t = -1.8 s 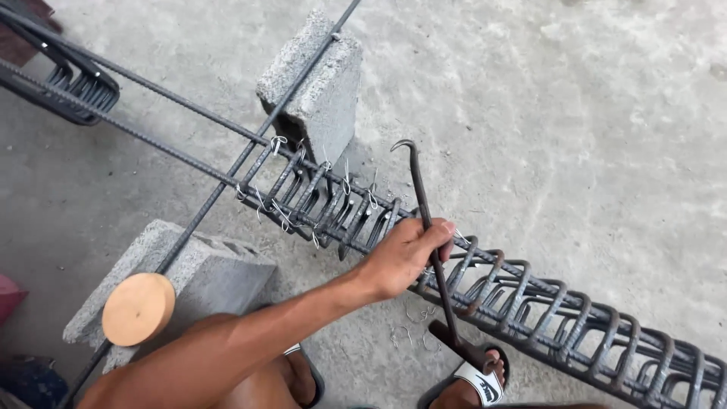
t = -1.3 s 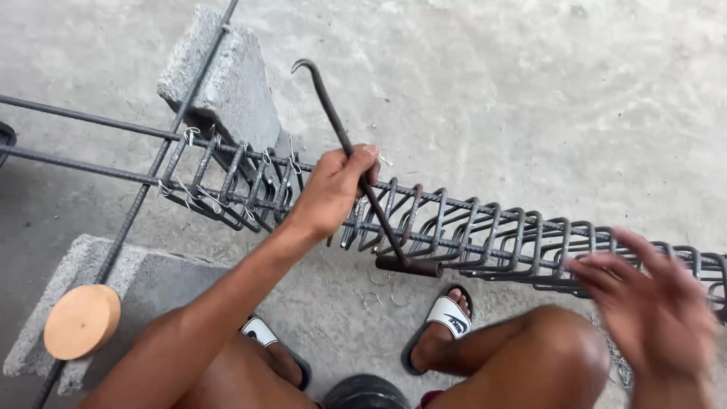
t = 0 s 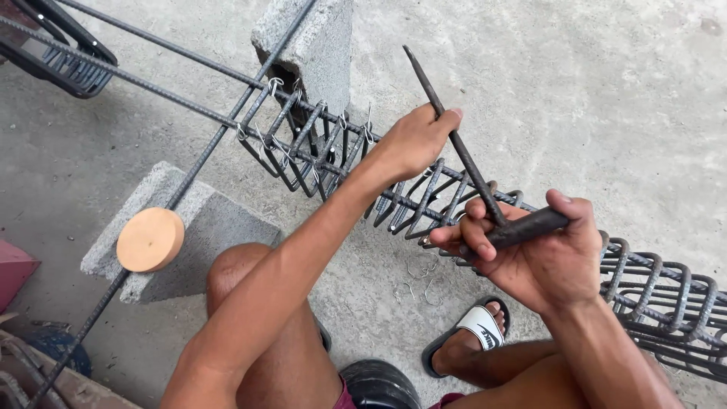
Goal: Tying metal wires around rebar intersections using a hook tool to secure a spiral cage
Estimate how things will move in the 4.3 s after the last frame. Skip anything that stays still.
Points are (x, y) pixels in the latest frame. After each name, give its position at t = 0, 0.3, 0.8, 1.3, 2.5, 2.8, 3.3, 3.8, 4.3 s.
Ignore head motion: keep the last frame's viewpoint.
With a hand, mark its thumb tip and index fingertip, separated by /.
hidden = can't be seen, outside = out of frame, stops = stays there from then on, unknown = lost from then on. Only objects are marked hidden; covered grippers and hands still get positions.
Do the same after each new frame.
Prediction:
T-handled metal hook tool: (465, 157) (469, 162) (475, 163) (501, 131) (433, 142) (477, 144) (483, 150) (507, 132) (457, 151)
thin silver tie wire: hidden hidden hidden (407, 103) (487, 217) (498, 220) (497, 210) (512, 215) (501, 250)
left hand: (459, 108)/(452, 131) (463, 122)/(443, 153) (438, 110)/(433, 108) (419, 129)/(429, 91) (488, 202)/(485, 206) (488, 216)/(488, 221) (491, 189)/(470, 227) (506, 194)/(477, 229) (499, 250)/(481, 276)
right hand: (562, 186)/(479, 209) (571, 186)/(482, 205) (582, 181)/(496, 192) (580, 225)/(502, 223) (505, 219)/(500, 253) (512, 228)/(500, 254) (519, 225)/(496, 254) (545, 217)/(523, 241) (503, 253)/(494, 269)

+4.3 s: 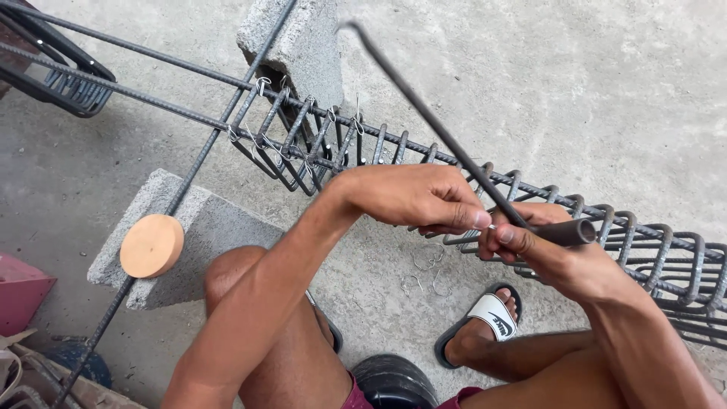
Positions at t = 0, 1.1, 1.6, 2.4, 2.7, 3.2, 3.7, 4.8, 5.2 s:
T-handled metal hook tool: (441, 132) (442, 152) (464, 147) (518, 127) (527, 127) (501, 144) (500, 147) (470, 177) (527, 113)
thin silver tie wire: (491, 226) (479, 215) (479, 204) (500, 196) (513, 206) (505, 225) (500, 225) (494, 233) (401, 170)
left hand: (484, 224)/(472, 254) (473, 211)/(444, 235) (460, 214)/(454, 224) (475, 187)/(463, 221) (485, 202)/(488, 232) (482, 227)/(457, 261) (473, 220)/(456, 246) (461, 235)/(466, 232) (427, 177)/(426, 186)
right hand: (494, 229)/(488, 247) (490, 214)/(479, 238) (491, 204)/(501, 238) (538, 199)/(540, 223) (547, 201)/(551, 227) (537, 223)/(543, 240) (530, 222)/(537, 245) (506, 231)/(532, 257) (546, 182)/(531, 183)

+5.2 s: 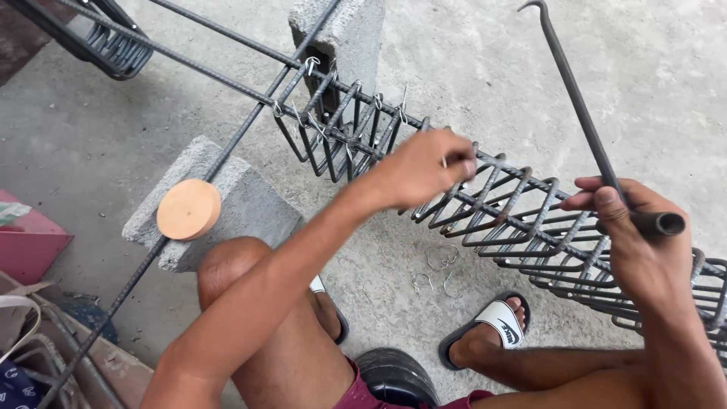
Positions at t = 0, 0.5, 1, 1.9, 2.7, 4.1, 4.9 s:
T-handled metal hook tool: (585, 119) (515, 175) (513, 173) (507, 170) stops
thin silver tie wire: (445, 162) (422, 104) (410, 96) (472, 120) (406, 174) (389, 167) (392, 166)
left hand: (472, 171)/(467, 181) (426, 114)/(431, 117) (416, 99)/(419, 96) (476, 115)/(480, 107) (424, 141)/(422, 139) (384, 128)/(392, 125) (387, 129)/(394, 123)
right hand: (593, 190)/(575, 190) (501, 242)/(531, 237) (509, 242)/(552, 250) (467, 138)/(432, 145) (408, 190)/(391, 189) (391, 179)/(382, 180) (390, 183)/(377, 182)

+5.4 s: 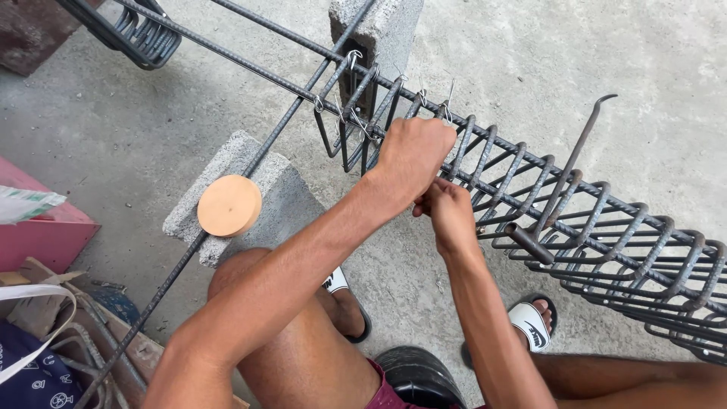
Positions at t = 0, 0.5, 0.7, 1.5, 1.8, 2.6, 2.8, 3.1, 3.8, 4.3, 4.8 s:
T-handled metal hook tool: (563, 180) (563, 180) (563, 180) (563, 180) (563, 180) (553, 168) (554, 169) (558, 165) (542, 168) (526, 173) (528, 169)
thin silver tie wire: (443, 170) (439, 165) (437, 162) (442, 163) (437, 155) (431, 151) (418, 141) (421, 133) (418, 140) stops
left hand: (421, 145)/(430, 154) (425, 167)/(427, 172) (418, 167)/(421, 161) (445, 169)/(425, 144) (450, 163)/(436, 127) (433, 157)/(431, 126) (429, 150)/(431, 126) (430, 140)/(431, 124) (427, 139)/(419, 137) (426, 136)/(423, 135) (421, 137)/(419, 135)
right hand: (429, 182)/(412, 184) (440, 168)/(427, 175) (444, 162)/(429, 172) (469, 173)/(448, 166) (538, 215)/(532, 197) (483, 225)/(548, 204) (483, 224)/(551, 197) (487, 219)/(554, 194) (592, 194)/(581, 172) (599, 187)/(584, 179) (601, 198)/(583, 170)

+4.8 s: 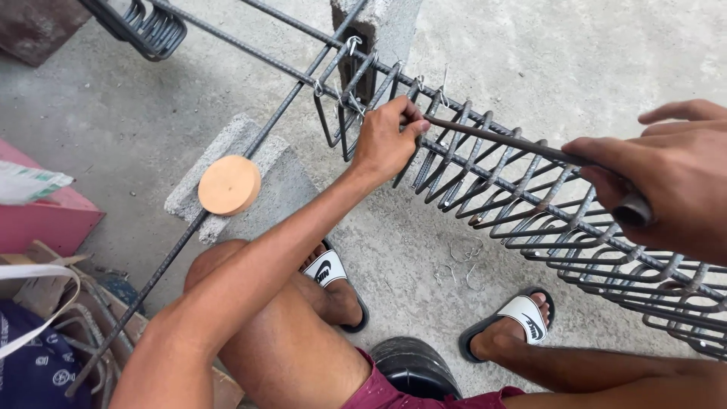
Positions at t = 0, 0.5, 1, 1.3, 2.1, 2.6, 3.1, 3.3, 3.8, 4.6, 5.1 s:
T-handled metal hook tool: (525, 145) (513, 175) (495, 194) (476, 214) (435, 239) (435, 235) (429, 235) (432, 234) (470, 180) (497, 114) (522, 31)
thin silver tie wire: (418, 127) (420, 131) (416, 130) (416, 135) (414, 137) (416, 136) (417, 138) (414, 135) (426, 145) hidden hidden
left hand: (423, 125)/(421, 122) (418, 122)/(417, 117) (412, 120)/(414, 117) (411, 119)/(411, 117) (409, 115)/(406, 119) (416, 114)/(412, 117) (414, 120)/(407, 123) (412, 120)/(405, 121) (429, 106)/(423, 117) (427, 112)/(429, 109) (417, 129)/(414, 128)
right hand: (599, 178)/(581, 151) (591, 251)/(564, 191) (556, 284)/(545, 220) (492, 337)/(505, 251) (438, 296)/(434, 275) (435, 294)/(435, 272) (427, 296)/(429, 275) (432, 295)/(438, 274) (458, 245)/(464, 223) (530, 156)/(524, 144) outside/(597, 8)

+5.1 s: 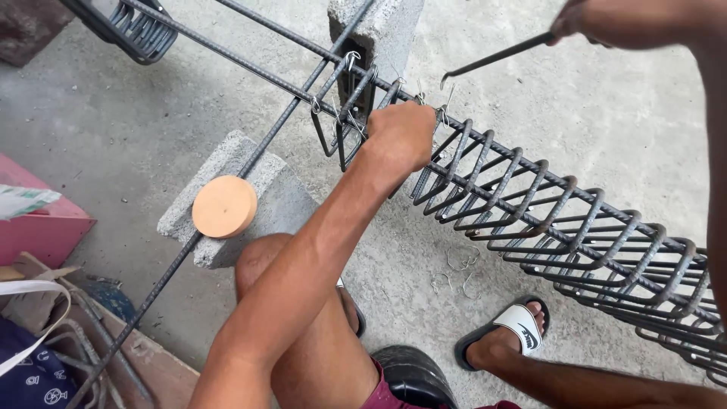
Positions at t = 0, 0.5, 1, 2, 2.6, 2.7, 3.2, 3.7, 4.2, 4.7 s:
T-handled metal hook tool: (517, 49) (477, 55) (432, 61) (455, 139) (459, 143) (462, 136) (437, 146) (432, 139) (510, 178) (500, 192)
left hand: (410, 144)/(407, 142) (426, 172)/(420, 139) (415, 162)/(417, 156) (425, 140)/(425, 146) (425, 141)/(423, 145) (423, 142)/(422, 144) (420, 137)/(418, 139) (426, 129)/(420, 134) (398, 130)/(391, 123) (401, 139)/(400, 131)

